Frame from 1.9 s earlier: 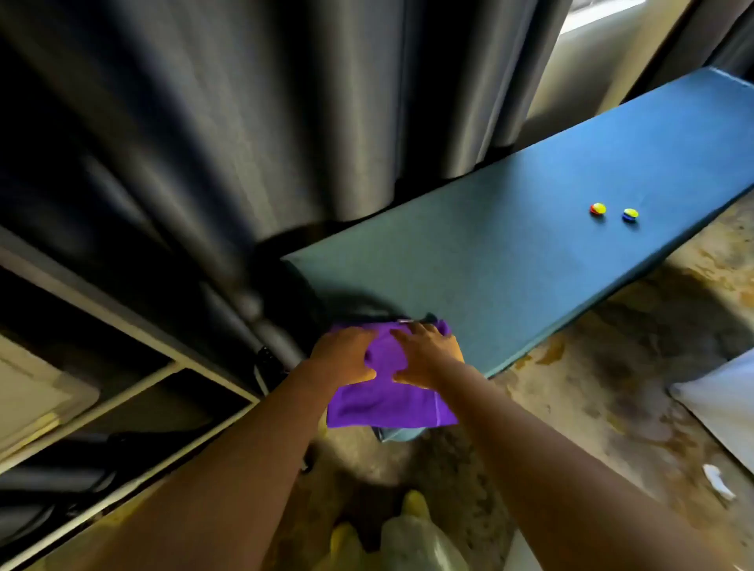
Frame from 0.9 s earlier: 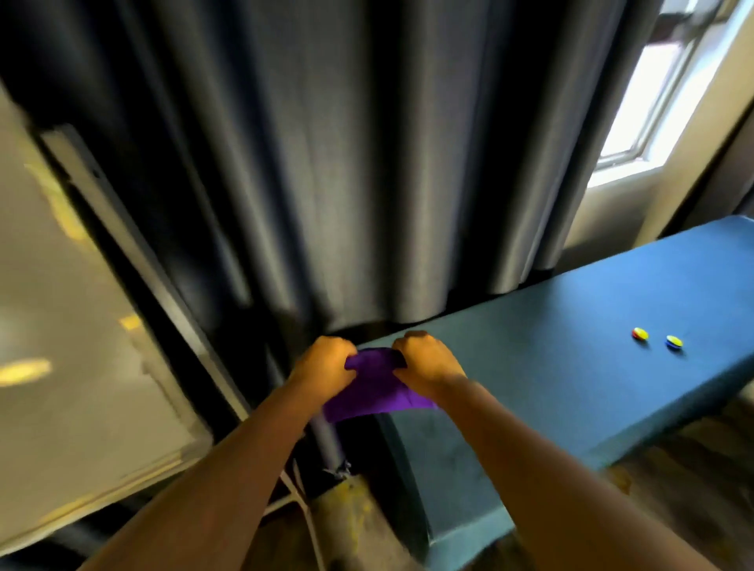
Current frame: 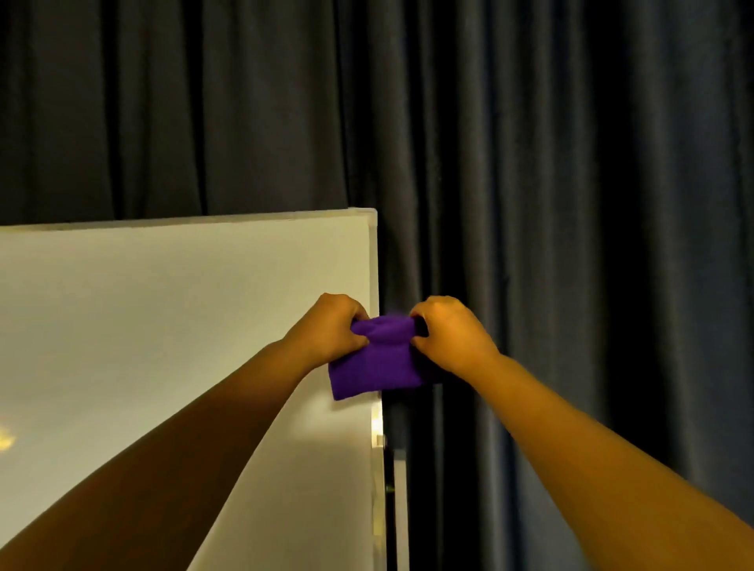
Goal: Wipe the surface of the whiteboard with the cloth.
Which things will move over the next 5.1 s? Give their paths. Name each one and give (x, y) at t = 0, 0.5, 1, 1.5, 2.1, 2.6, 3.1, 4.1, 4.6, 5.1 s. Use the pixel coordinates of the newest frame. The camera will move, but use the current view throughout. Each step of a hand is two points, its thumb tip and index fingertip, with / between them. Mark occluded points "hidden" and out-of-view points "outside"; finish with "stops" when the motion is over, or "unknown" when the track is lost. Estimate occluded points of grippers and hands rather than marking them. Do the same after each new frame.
purple cloth: (384, 356) (362, 314) (361, 310) (357, 331) (354, 346) (345, 405) (354, 395) (369, 550) outside outside
left hand: (367, 334)/(368, 321) (354, 300)/(355, 289) (368, 316)/(356, 280) (331, 346)/(319, 315) (305, 405)/(294, 370) (299, 410)/(286, 371) (300, 425)/(288, 388) (318, 518)/(304, 464) (322, 526)/(306, 477) outside
right hand: (410, 332)/(409, 320) (384, 301)/(386, 289) (372, 297)/(395, 279) (357, 317)/(380, 297) (352, 331)/(378, 311) (343, 389)/(366, 359) (350, 380)/(378, 357) (359, 533)/(398, 496) (347, 559)/(391, 519) outside

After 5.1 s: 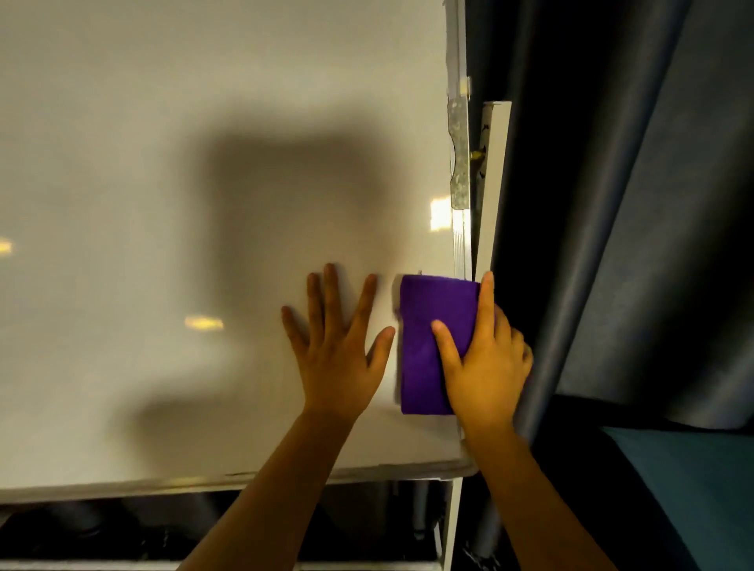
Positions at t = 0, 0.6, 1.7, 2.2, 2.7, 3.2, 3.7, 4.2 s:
purple cloth: (443, 344) (433, 417) (353, 448) (266, 456) (177, 464) (134, 465) (39, 472) outside
left hand: (390, 325)/(363, 276) (356, 389)/(331, 335) (252, 431)/(255, 373) (176, 453)/(185, 396) (81, 468)/(96, 411) outside/(21, 416) outside outside
right hand: (434, 319)/(490, 277) (426, 392)/(462, 345) (354, 442)/(411, 478) (268, 448)/(322, 470) (175, 459)/(227, 479) (130, 458)/(179, 482) (27, 463)/(76, 485) outside/(15, 481)

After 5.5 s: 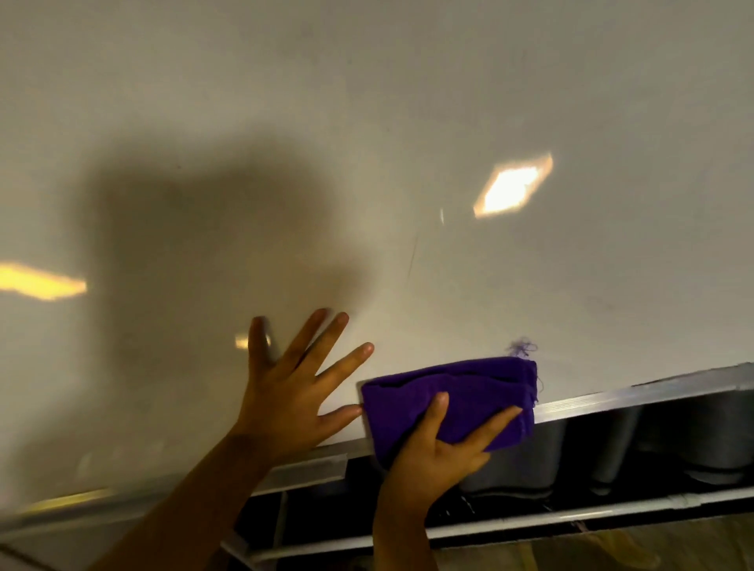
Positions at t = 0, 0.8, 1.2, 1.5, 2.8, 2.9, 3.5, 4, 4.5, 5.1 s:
purple cloth: (451, 407) (413, 416) (438, 418) (424, 389) (248, 389) (205, 397) (180, 392) (81, 376) (42, 387) outside
left hand: (362, 401)/(364, 334) (263, 428)/(271, 364) (228, 434)/(236, 374) (225, 429)/(232, 371) (124, 459)/(89, 400) (99, 464)/(77, 410) (108, 475)/(64, 422) (97, 414)/(4, 417) (65, 384)/outside outside
right hand: (444, 390)/(521, 405) (403, 403)/(482, 420) (402, 400)/(499, 409) (384, 392)/(422, 346) (256, 461)/(193, 442) (212, 467)/(150, 445) (184, 452)/(112, 432) (67, 398)/(12, 372) (52, 349)/(12, 305) (65, 349)/(23, 305)

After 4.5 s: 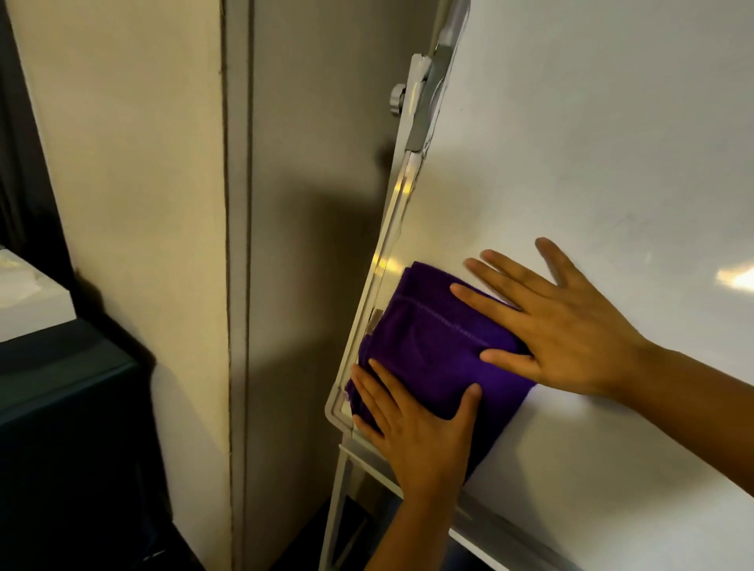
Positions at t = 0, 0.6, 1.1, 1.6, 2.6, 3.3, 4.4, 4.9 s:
purple cloth: (438, 365) (361, 335) (386, 324) (413, 256) (424, 251) (453, 134) outside outside
left hand: (475, 385)/(362, 361) (359, 326)/(306, 308) (401, 295)/(363, 271) (428, 233)/(388, 235) (437, 206)/(406, 202) (463, 78)/(425, 65) outside outside
right hand: (481, 343)/(464, 277) (484, 347)/(467, 281) (489, 308)/(477, 247) (505, 239)/(487, 180) outside outside outside outside

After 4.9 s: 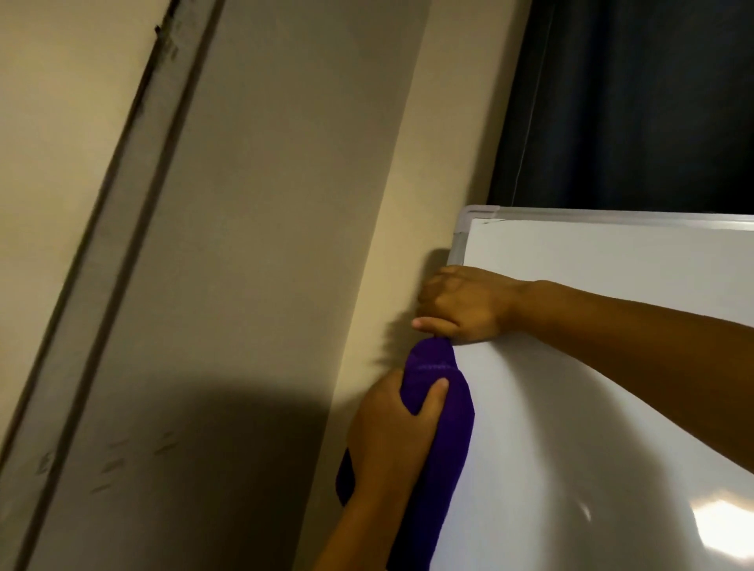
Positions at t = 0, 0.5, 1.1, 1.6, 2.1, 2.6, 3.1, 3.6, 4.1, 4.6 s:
purple cloth: (422, 447) (430, 395) (454, 340) (466, 273) (488, 221) (525, 233) (705, 252) outside outside outside
left hand: (439, 373)/(419, 367) (465, 340)/(447, 288) (484, 290)/(463, 248) (491, 218)/(469, 179) (567, 186)/(567, 132) (627, 192)/(610, 185) outside outside outside outside
right hand: (414, 311)/(435, 316) (434, 266)/(450, 269) (484, 239)/(476, 200) (611, 204)/(610, 180) (627, 185)/(652, 117) outside outside outside outside outside

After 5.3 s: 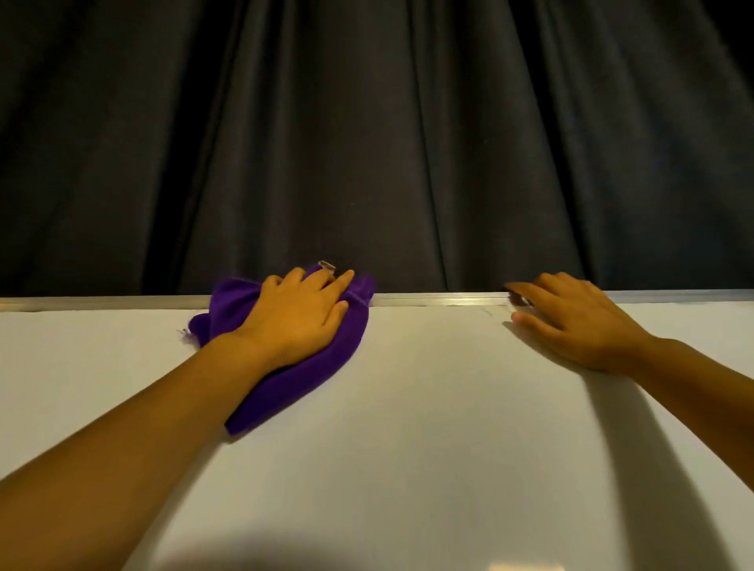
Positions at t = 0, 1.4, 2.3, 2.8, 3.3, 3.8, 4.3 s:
purple cloth: (283, 341) (635, 329) (693, 339) (743, 339) outside outside outside
left hand: (347, 298)/(346, 265) (704, 296)/(674, 275) outside/(727, 284) outside outside outside outside
right hand: (517, 314)/(509, 286) outside/(744, 281) outside outside outside outside outside

